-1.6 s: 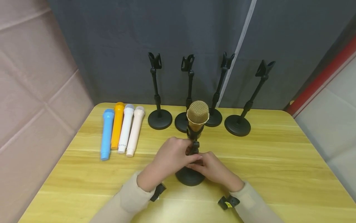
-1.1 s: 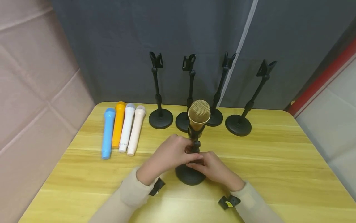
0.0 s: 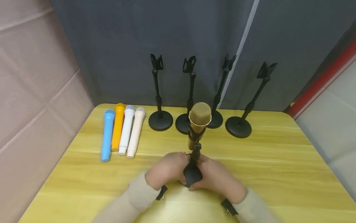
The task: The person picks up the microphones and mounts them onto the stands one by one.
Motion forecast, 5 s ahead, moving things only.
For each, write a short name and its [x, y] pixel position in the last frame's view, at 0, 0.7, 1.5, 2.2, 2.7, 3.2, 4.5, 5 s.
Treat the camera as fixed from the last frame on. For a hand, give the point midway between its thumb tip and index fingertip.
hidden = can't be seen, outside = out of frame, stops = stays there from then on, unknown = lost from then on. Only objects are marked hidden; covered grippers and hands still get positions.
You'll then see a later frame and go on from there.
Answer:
gold microphone: [198, 123] [199, 124] [231, 125] [261, 121] [276, 120] [290, 118] [293, 103] [292, 95]
black microphone stand: [195, 158] [195, 158] [222, 156] [246, 152] [260, 151] [271, 149] [278, 130] [277, 123]
left hand: [185, 176] [185, 177] [212, 174] [236, 167] [250, 171] [261, 168] [270, 155] [268, 143]
right hand: [189, 176] [189, 176] [212, 174] [236, 172] [249, 172] [260, 168] [267, 152] [268, 141]

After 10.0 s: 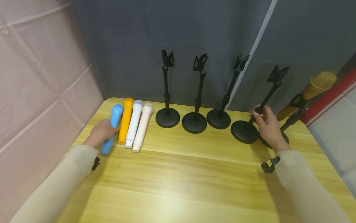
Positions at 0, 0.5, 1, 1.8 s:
blue microphone: [112, 128] [106, 128] [107, 121] [143, 112]
black microphone stand: [259, 111] [257, 116] [255, 120] [247, 129]
left hand: [112, 130] [105, 129] [106, 119] [145, 117]
right hand: [256, 110] [254, 115] [252, 120] [245, 129]

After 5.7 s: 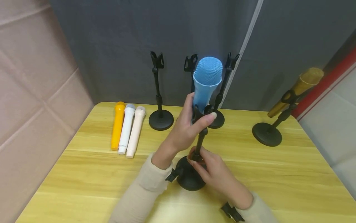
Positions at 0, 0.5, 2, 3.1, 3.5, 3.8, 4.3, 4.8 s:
left hand: [210, 102] [210, 102] [210, 103] [210, 104] [212, 106] [212, 106] [210, 106] [202, 102]

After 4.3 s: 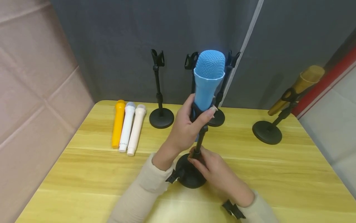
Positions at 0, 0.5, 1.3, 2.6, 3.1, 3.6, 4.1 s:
left hand: [211, 104] [204, 100] [198, 142] [203, 154] stops
right hand: [190, 158] [192, 164] [190, 172] [191, 168] stops

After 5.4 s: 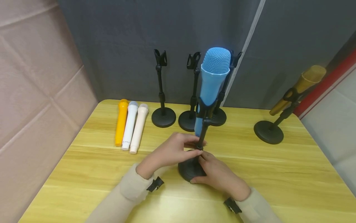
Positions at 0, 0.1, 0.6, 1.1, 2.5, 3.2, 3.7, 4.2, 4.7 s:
blue microphone: [210, 89] [210, 89] [210, 89] [210, 89] [210, 89] [209, 102] [203, 110] [204, 114] [205, 114]
black microphone stand: [200, 147] [200, 147] [200, 147] [200, 147] [199, 147] [198, 150] [197, 153] stops

